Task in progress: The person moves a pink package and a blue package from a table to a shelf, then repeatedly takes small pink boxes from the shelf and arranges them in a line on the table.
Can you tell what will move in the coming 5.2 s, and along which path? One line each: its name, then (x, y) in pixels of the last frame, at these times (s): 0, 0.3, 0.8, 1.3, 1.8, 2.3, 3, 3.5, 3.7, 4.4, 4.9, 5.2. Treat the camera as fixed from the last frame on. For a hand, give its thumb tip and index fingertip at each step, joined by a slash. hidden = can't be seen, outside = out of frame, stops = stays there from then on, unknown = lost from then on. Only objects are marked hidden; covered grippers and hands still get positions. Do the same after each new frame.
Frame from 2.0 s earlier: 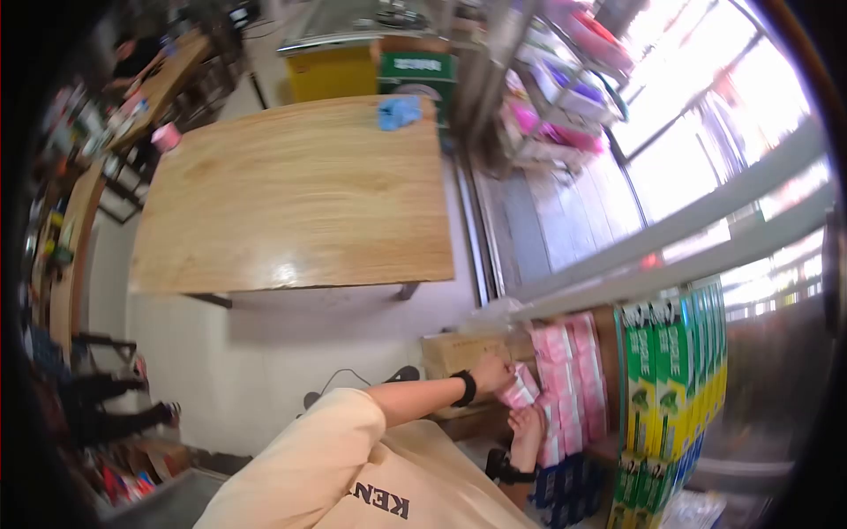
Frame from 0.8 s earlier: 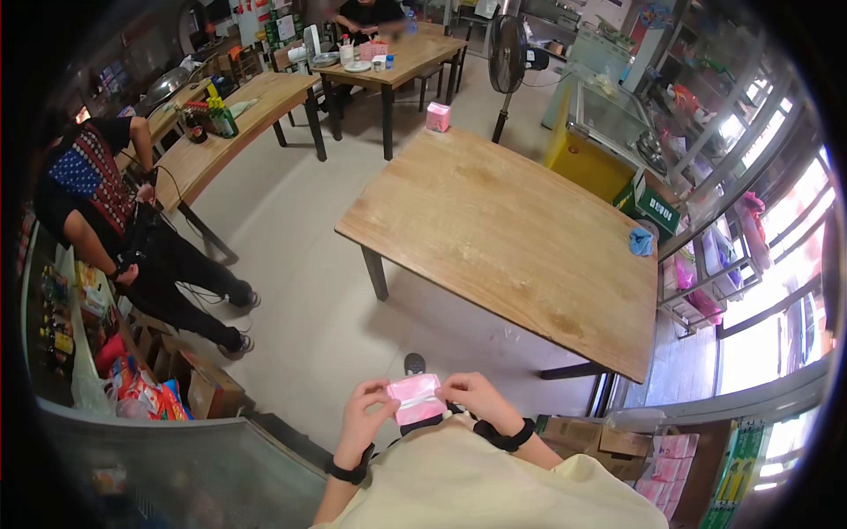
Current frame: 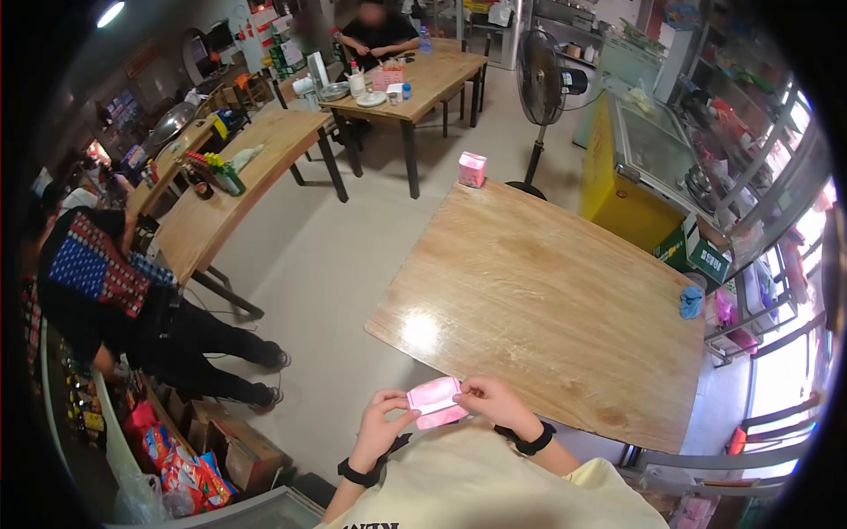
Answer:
small pink tissue pack: (437, 402) (425, 373) (312, 302) (294, 266) (339, 198) (393, 216) (448, 185) (465, 186) stops
left hand: (418, 415)/(412, 409) (400, 373)/(397, 367) (282, 290)/(281, 287) (270, 247)/(268, 247) (318, 180)/(319, 179) (374, 184)/(378, 192) (438, 159)/(441, 168) (450, 164)/(456, 172) (452, 164)/(458, 171) (460, 145)/(462, 173) (381, 216)/(382, 261) (349, 294)/(353, 336)
right hand: (456, 397)/(462, 399) (440, 375)/(446, 376) (311, 299)/(316, 304) (294, 251)/(297, 260) (344, 186)/(344, 188) (386, 217)/(395, 212) (445, 171)/(453, 175) (471, 176)/(475, 179) (469, 168)/(477, 172) (437, 244)/(448, 269) (275, 364)/(297, 388) (194, 389)/(214, 414)

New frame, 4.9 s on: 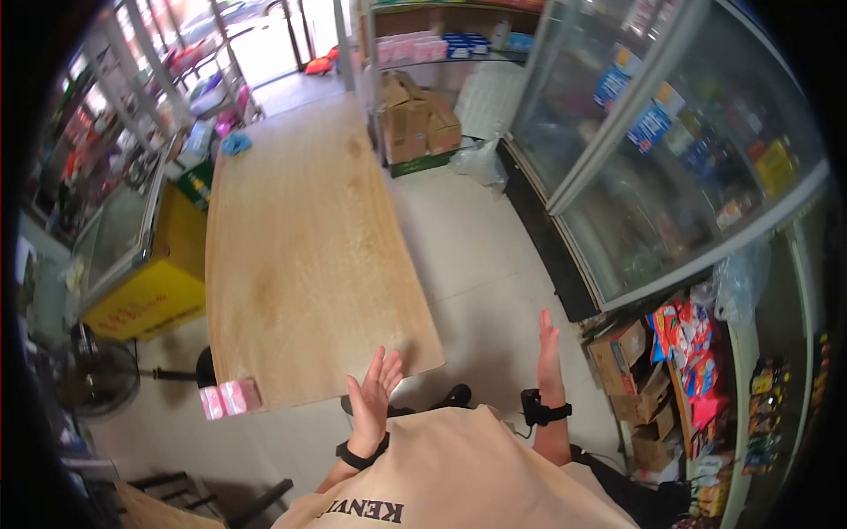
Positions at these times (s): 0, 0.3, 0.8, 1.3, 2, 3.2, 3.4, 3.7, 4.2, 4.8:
left hand: (345, 375)/(384, 348) (445, 319)/(468, 302) (487, 226)/(502, 223) (454, 179)/(462, 179) (485, 97)/(481, 103) (402, 25)/(394, 32) (395, 31)/(389, 38) (417, 34)/(416, 40) (420, 45)/(413, 50) (413, 51)/(415, 53)
right hand: (559, 324)/(548, 307) (653, 346)/(639, 327) (685, 272)/(667, 259) (631, 181)/(610, 180) (579, 80)/(563, 84) unknown

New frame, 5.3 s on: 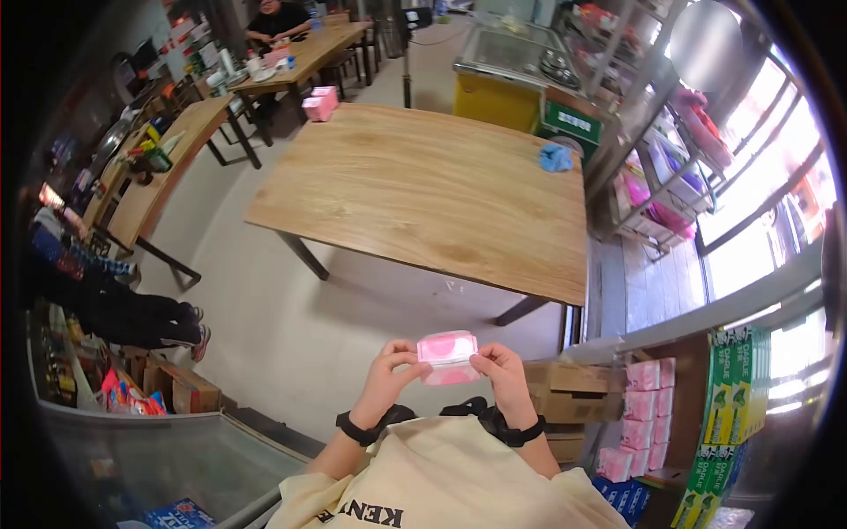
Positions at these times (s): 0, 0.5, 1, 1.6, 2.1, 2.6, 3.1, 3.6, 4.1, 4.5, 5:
small pink tissue pack: (447, 357) (299, 351) (266, 308) (256, 225) (216, 203) (221, 194) (238, 169) (265, 121) (309, 120) stops
left hand: (426, 370)/(425, 367) (273, 364)/(269, 361) (240, 312)/(237, 312) (231, 218)/(232, 222) (194, 195)/(196, 195) (202, 182)/(204, 181) (218, 155)/(220, 155) (244, 111)/(252, 109) (292, 111)/(299, 112) (293, 108)/(298, 109) (191, 50)/(200, 34)
right hand: (473, 358)/(475, 360) (299, 355)/(306, 358) (266, 297)/(273, 299) (254, 203)/(258, 205) (211, 188)/(214, 191) (215, 180)/(217, 182) (234, 157)/(238, 157) (253, 113)/(266, 106) (305, 108)/(311, 110) (309, 108)/(319, 110) (277, 160)/(285, 163)

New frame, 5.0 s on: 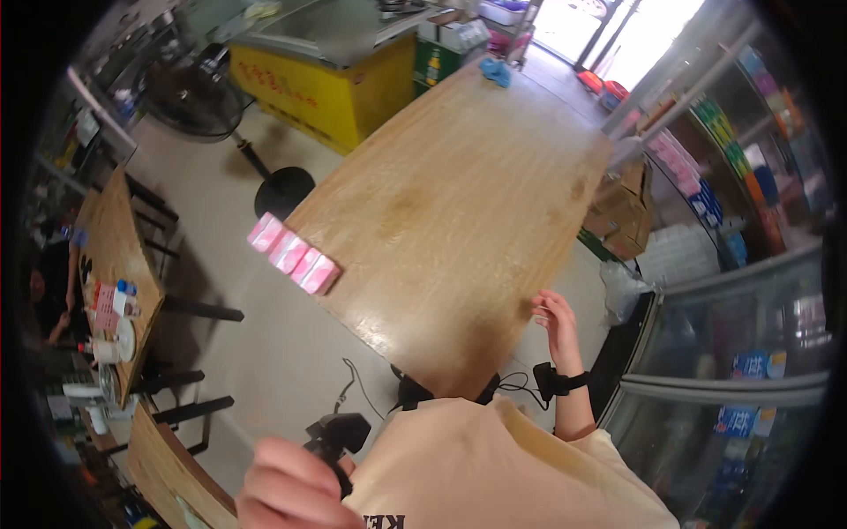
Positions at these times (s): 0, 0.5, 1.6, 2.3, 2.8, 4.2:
right hand: (550, 301)/(540, 294) (642, 365)/(634, 357) (686, 399)/(682, 392) (700, 314)/(695, 310) (718, 279)/(714, 275) (709, 193)/(706, 194)

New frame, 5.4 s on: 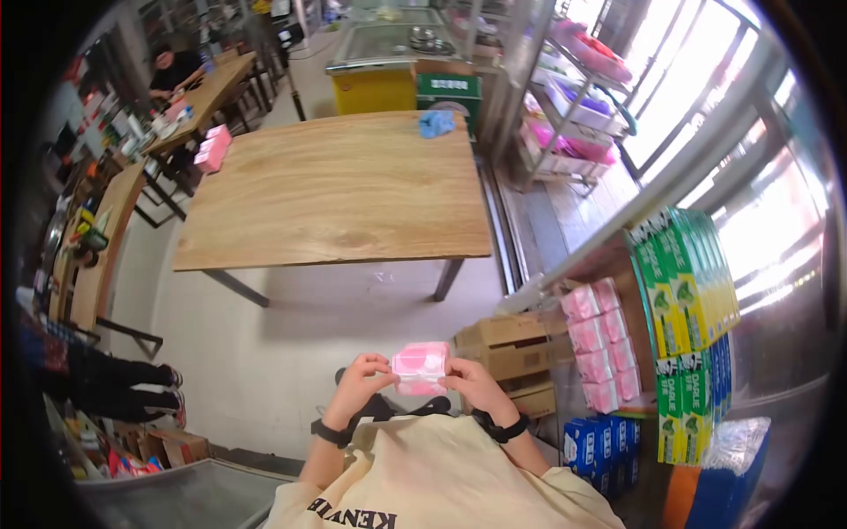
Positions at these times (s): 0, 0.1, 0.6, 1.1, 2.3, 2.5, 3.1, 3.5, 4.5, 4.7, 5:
small pink tissue pack: (421, 368) (397, 367) (239, 352) (178, 355) (205, 218) (201, 210) (196, 176) stops
left hand: (394, 378)/(393, 375) (370, 381)/(369, 376) (208, 364)/(210, 358) (158, 370)/(159, 369) (181, 212)/(184, 213) (178, 204)/(181, 205) (180, 172)/(184, 172) (188, 168)/(191, 168) (197, 200)/(204, 196) (215, 235)/(226, 226) (237, 287)/(257, 268)
right hand: (440, 379)/(448, 384) (415, 381)/(424, 386) (236, 357)/(243, 355) (164, 351)/(167, 350) (202, 201)/(205, 209) (198, 196)/(201, 202) (190, 168)/(194, 171) (196, 159)/(201, 164) (225, 204)/(230, 203) (233, 249)/(240, 245) (257, 358)/(266, 349)

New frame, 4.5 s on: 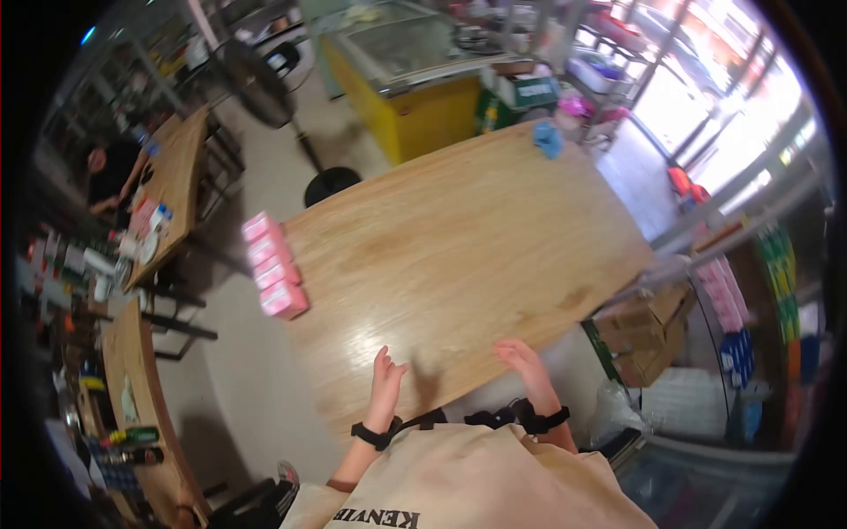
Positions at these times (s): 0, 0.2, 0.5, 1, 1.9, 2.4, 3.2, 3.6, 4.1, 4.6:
small pink tissue pack: (708, 275) (708, 275) (708, 275) (708, 275) (708, 275) (712, 269) (682, 328) (660, 383) (607, 481) (566, 500)
left hand: (403, 366)/(385, 348) (513, 395)/(493, 372) (614, 417)/(603, 387) (665, 400)/(662, 375) (716, 307)/(711, 306) (716, 270)/(708, 257) (693, 332)/(687, 335) (671, 404)/(667, 404) (618, 509)/(618, 510) (571, 524)/(568, 524)
right hand: (504, 352)/(497, 345) (585, 393)/(579, 383) (661, 440)/(656, 431) (682, 448)/(678, 441) (721, 354)/(717, 350) (726, 278)/(721, 276) (698, 323)/(699, 326) (681, 370)/(676, 370) (632, 471)/(627, 471) (592, 493)/(584, 492)

